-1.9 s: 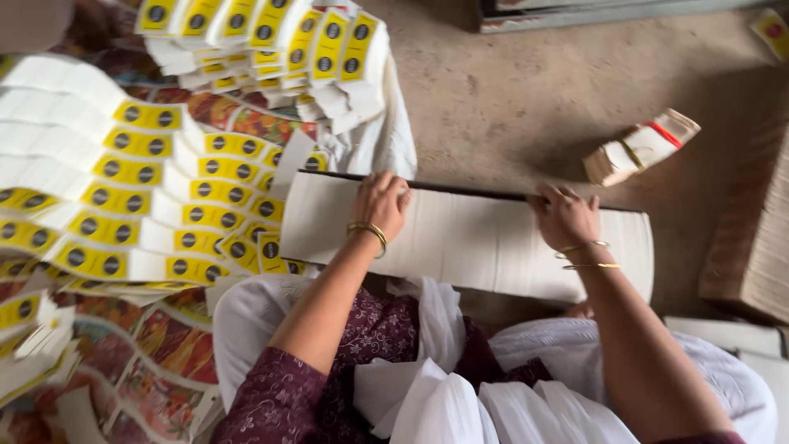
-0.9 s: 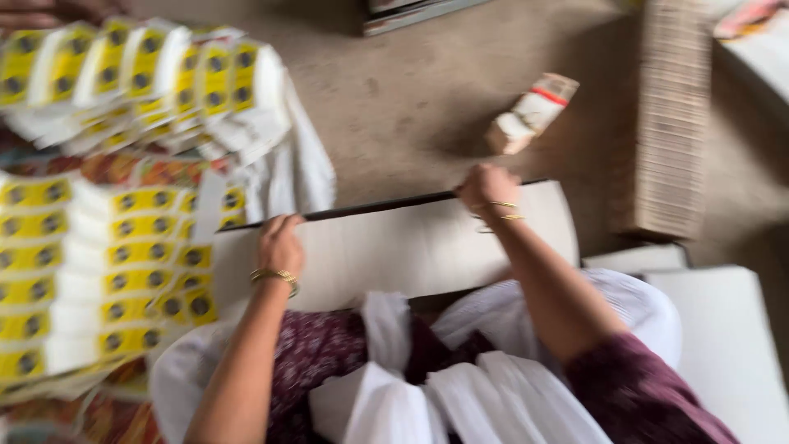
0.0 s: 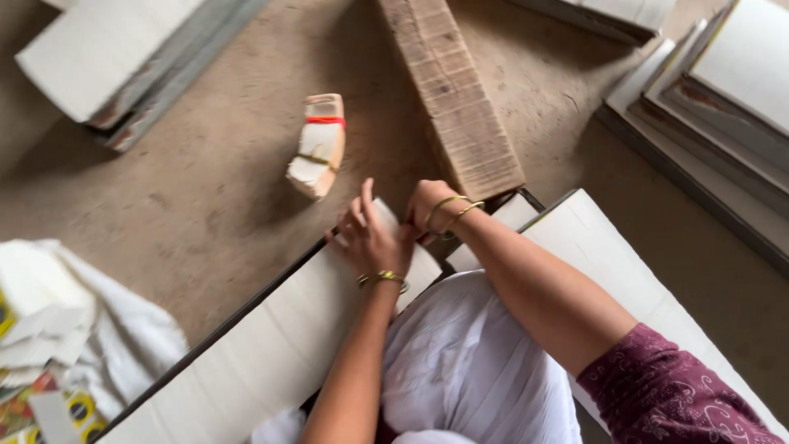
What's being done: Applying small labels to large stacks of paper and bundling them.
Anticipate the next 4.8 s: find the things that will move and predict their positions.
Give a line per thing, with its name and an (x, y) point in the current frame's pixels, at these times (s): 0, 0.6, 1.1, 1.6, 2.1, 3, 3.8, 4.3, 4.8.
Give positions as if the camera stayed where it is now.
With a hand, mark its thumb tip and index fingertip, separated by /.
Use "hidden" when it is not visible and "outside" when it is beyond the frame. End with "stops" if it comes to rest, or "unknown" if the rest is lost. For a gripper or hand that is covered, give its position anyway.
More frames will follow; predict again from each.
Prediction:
left hand: (411, 228)/(369, 182) (406, 232)/(354, 178) (315, 233)/(291, 218) (12, 291)/outside outside/(7, 293) outside outside outside outside
right hand: (418, 235)/(409, 226) (410, 237)/(412, 231) (401, 234)/(410, 225) (428, 231)/(434, 220) (427, 243)/(428, 229) outside outside outside outside

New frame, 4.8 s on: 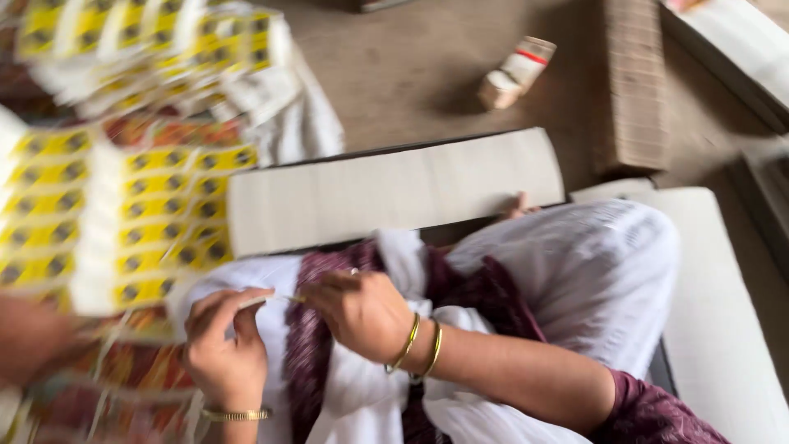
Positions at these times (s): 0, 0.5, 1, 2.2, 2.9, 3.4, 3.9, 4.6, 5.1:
thin stack of yellow labels: (281, 298) (587, 130) (559, 157) (546, 163) (548, 162) (543, 156) (547, 160) (544, 153) (547, 153)
left hand: (260, 298)/(263, 287) (560, 132)/(540, 80) (567, 151)/(528, 90) (567, 148)/(533, 90) (552, 155)/(535, 91) (553, 152)/(534, 91) (557, 172)/(527, 103) (576, 158)/(527, 95) (559, 159)/(526, 96)
right hand: (327, 308)/(307, 291) (598, 124)/(599, 117) (566, 149)/(563, 147) (544, 141)/(542, 140) (567, 187)/(560, 182) (558, 189)/(554, 187) (563, 185)/(561, 181) (559, 189)/(555, 181) (560, 189)/(562, 187)

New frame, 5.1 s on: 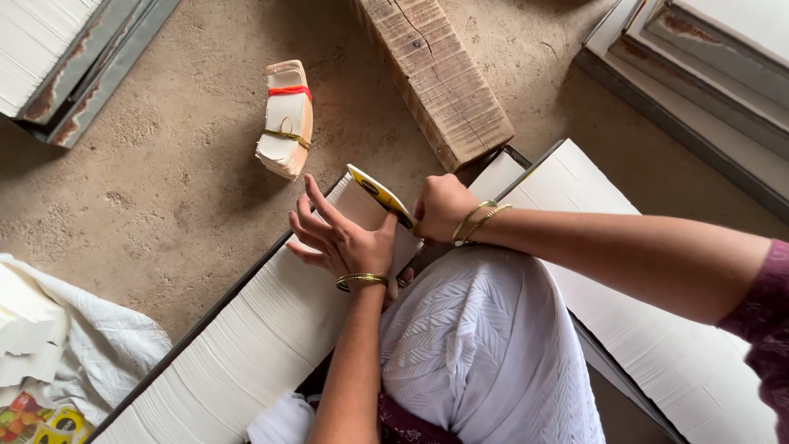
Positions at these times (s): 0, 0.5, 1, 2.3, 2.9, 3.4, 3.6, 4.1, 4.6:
thin stack of yellow labels: (383, 197) (399, 188) (394, 202) (438, 217) (462, 212) (452, 319) (457, 329) (431, 170) (399, 191)
left hand: (396, 210)/(305, 179) (396, 212)/(307, 177) (406, 201)/(313, 177) (415, 208)/(319, 182) (410, 210)/(389, 163) (429, 316)/(436, 307) (434, 320)/(446, 314) (377, 184)/(319, 151) (397, 174)/(305, 152)
right hand: (420, 231)/(422, 224) (418, 233)/(424, 227) (379, 189)/(393, 190) (444, 204)/(433, 194) (467, 208)/(466, 199) (520, 327)/(491, 302) (482, 340)/(467, 312) (415, 151)/(417, 137) (383, 171)/(387, 166)

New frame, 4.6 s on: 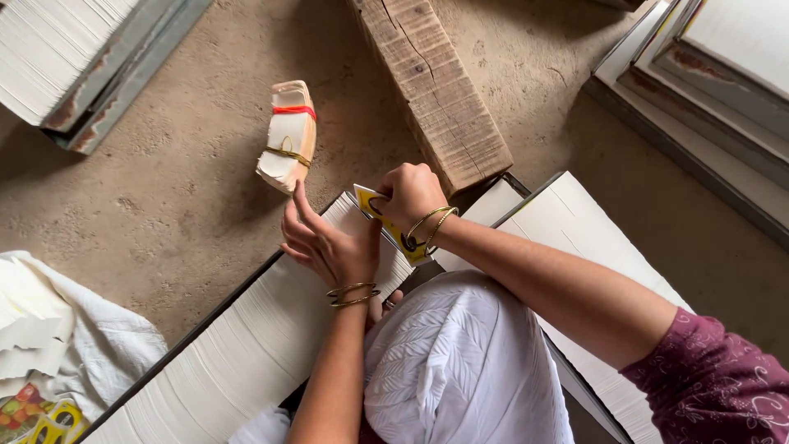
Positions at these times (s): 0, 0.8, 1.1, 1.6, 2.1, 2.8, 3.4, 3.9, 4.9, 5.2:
left hand: (388, 209)/(295, 186) (382, 206)/(296, 185) (375, 218)/(299, 184) (374, 221)/(297, 190) (371, 219)/(299, 184) (372, 215)/(292, 186) (375, 201)/(296, 183) (370, 199)/(302, 180) (368, 221)/(292, 181) (372, 220)/(291, 182)
right hand: (376, 203)/(381, 196) (369, 206)/(371, 197) (417, 242)/(418, 230) (414, 247)/(417, 237) (415, 249)/(424, 240) (417, 243)/(420, 239) (371, 192)/(373, 185) (369, 190)/(369, 186) (414, 225)/(408, 224) (415, 236)/(417, 228)

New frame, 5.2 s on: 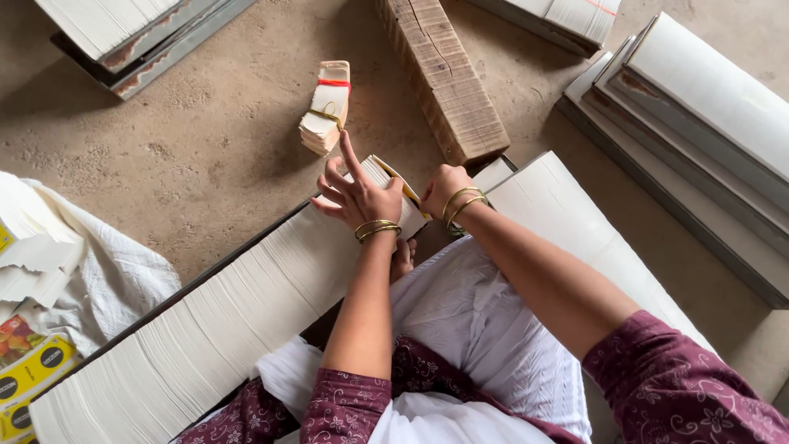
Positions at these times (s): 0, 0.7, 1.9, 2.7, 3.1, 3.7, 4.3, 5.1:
left hand: (392, 182)/(339, 132) (386, 183)/(340, 134) (391, 188)/(338, 141) (409, 198)/(336, 153) (404, 194)/(333, 153) (407, 200)/(331, 158) (330, 341)/(328, 322) (348, 181)/(334, 169)
right hand: (420, 205)/(422, 199) (421, 196)/(422, 194) (406, 197)/(415, 193) (421, 211)/(429, 209) (421, 210)/(424, 208) (427, 217)/(432, 215) (436, 232)/(435, 221) (496, 74)/(484, 74)

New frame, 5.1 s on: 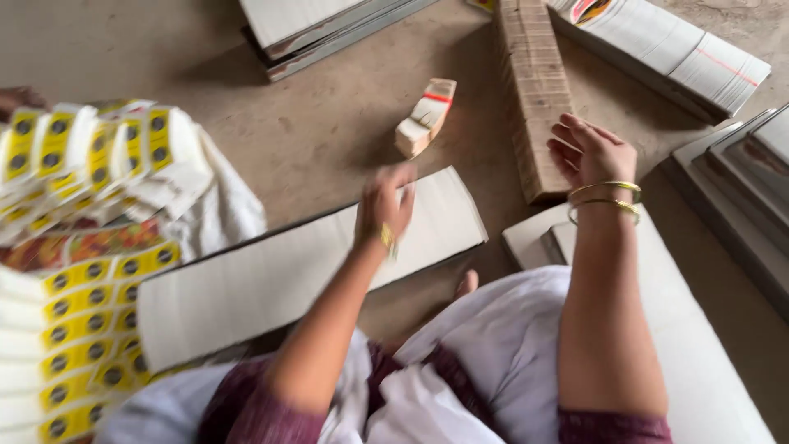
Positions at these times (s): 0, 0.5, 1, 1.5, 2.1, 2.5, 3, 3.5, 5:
long metal tray packed with white paper: (311, 269) (311, 269) (311, 269) (311, 269) (311, 269) (311, 269) (311, 269) (311, 269) (289, 236)
paper bundle tied with red band: (425, 118) (440, 141) (456, 180) (466, 146) (459, 154) (435, 160) (485, 197) (321, 142) (311, 151)
left hand: (413, 188)/(405, 176) (449, 172)/(438, 126) (464, 179)/(462, 158) (469, 190)/(477, 153) (473, 185)/(465, 144) (451, 158)/(445, 125) (479, 224)/(476, 201) (324, 152)/(313, 124) (93, 270)/(85, 281)
right hand: (570, 119)/(560, 118) (566, 92)/(551, 91) (569, 98)/(555, 96) (572, 102)/(558, 101) (579, 99)/(563, 97) (559, 102)/(545, 101) (571, 101)/(556, 100) (453, 161)/(452, 173) (494, 188)/(478, 188)

